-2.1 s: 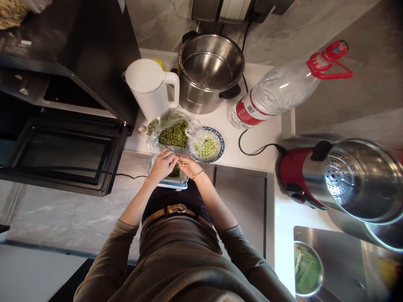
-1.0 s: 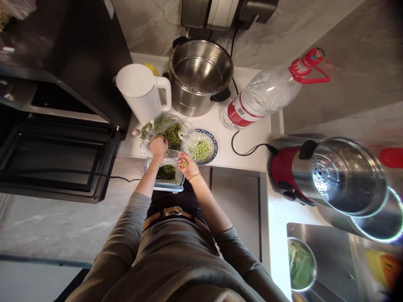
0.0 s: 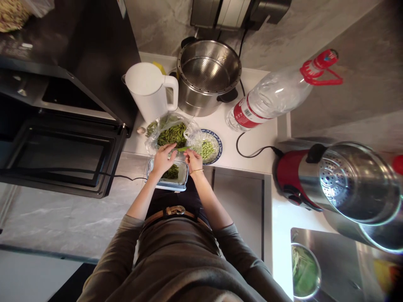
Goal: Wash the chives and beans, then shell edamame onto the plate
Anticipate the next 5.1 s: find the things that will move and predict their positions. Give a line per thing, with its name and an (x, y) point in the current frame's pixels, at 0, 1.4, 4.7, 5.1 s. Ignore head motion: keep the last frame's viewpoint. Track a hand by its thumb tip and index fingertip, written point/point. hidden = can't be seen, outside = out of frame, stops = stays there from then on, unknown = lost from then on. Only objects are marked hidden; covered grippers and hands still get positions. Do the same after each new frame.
green edamame pod: (181, 150) (177, 157) hidden hidden
left hand: (175, 150)/(177, 144) (178, 159)/(174, 163) (163, 175)/(164, 178) (185, 163)/(186, 165)
right hand: (186, 149)/(186, 153) (179, 149)/(178, 157) (164, 170)/(164, 170) (201, 161)/(201, 157)

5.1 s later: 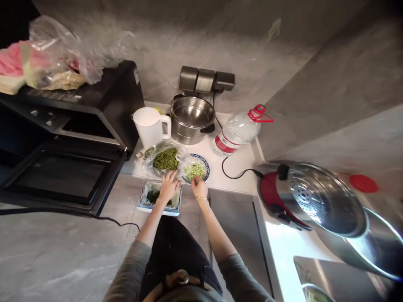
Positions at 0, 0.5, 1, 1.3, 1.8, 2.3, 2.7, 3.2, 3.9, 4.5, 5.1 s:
small bunch of edamame pods: hidden hidden hidden hidden hidden hidden hidden hidden hidden (167, 176) (167, 188)
left hand: (178, 182)/(178, 185) (169, 166)/(170, 172) (166, 182)/(166, 184) (167, 185)/(168, 186) (165, 191)/(165, 190) (163, 169)/(164, 166) (163, 169)/(166, 168) (155, 158)/(155, 148) (162, 162)/(165, 155) (167, 178)/(167, 177) (168, 189)/(164, 193)
right hand: (192, 181)/(192, 177) (178, 170)/(172, 165) (174, 167)/(170, 163) (173, 170)/(170, 169) (171, 166)/(169, 167) (168, 168)/(168, 168) (166, 182)/(163, 181) (173, 154)/(170, 151) (169, 161)/(166, 159) unknown

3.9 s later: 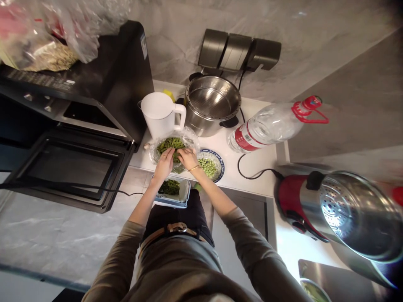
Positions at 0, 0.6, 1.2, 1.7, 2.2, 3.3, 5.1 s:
small bunch of edamame pods: hidden (177, 174) (176, 186) (178, 184) (177, 186) (172, 182) (200, 171)
left hand: (172, 158)/(176, 151) (177, 177)/(177, 175) (178, 187)/(173, 189) (176, 181)/(174, 195) (178, 190)/(175, 193) (169, 181)/(174, 181) (200, 166)/(197, 178)

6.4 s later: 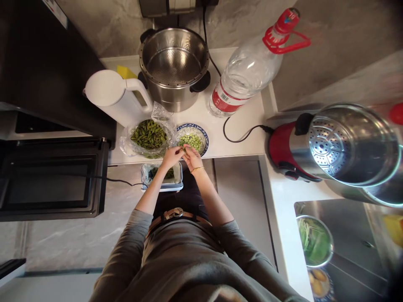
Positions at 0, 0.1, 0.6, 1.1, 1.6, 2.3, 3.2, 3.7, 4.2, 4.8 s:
small bunch of edamame pods: (183, 148) (182, 149) (178, 153) (166, 168) (164, 171) (167, 168) (163, 168) (166, 169) (165, 169) (161, 170)
left hand: (182, 150)/(180, 156) (182, 150)/(179, 156) (176, 156)/(178, 152) (165, 168)/(166, 170) (158, 170)/(159, 172) (164, 168)/(166, 168) (160, 168)/(161, 172) (167, 172)/(167, 176) (163, 168)/(165, 177) (158, 167)/(159, 175)
right hand: (185, 147)/(185, 146) (184, 147)/(185, 146) (180, 150)/(180, 147) (166, 163)/(169, 163) (166, 168)/(167, 167) (165, 164)/(166, 163) (164, 165)/(164, 165) (164, 166)/(167, 168) (165, 165)/(165, 168) (162, 168)/(162, 168)

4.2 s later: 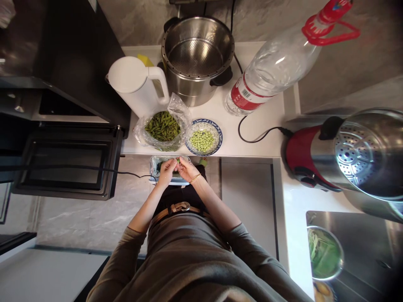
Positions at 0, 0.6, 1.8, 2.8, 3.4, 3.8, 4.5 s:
left hand: (175, 159)/(176, 168) (170, 159)/(170, 166) (173, 166)/(174, 168) (161, 130)/(162, 128) (169, 124)/(171, 123) (167, 123)/(168, 121) (166, 144)/(165, 142)
right hand: (178, 157)/(177, 160) (175, 160)/(174, 160) (174, 163)/(174, 163) (191, 153)/(188, 150) (185, 161)/(184, 150) (190, 160)/(184, 149) (190, 142)/(191, 133)

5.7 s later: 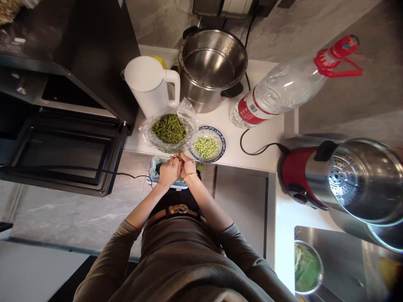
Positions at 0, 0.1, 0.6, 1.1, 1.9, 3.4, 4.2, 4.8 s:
small bunch of edamame pods: (180, 158) (179, 158) (180, 159) (180, 159) (181, 158) (173, 165) (176, 158) (176, 159)
left hand: (179, 162)/(179, 162) (179, 162)/(178, 162) (181, 164)/(178, 164) (178, 159)/(181, 165) (181, 156)/(181, 165) (180, 176)/(174, 179) (175, 162)/(175, 163) (174, 161)/(173, 164)
right hand: (179, 151)/(179, 154) (179, 152)/(178, 155) (181, 150)/(178, 154) (183, 149)/(178, 155) (183, 147)/(180, 152) (175, 167)/(177, 166) (178, 156)/(180, 157) (177, 154)/(179, 157)

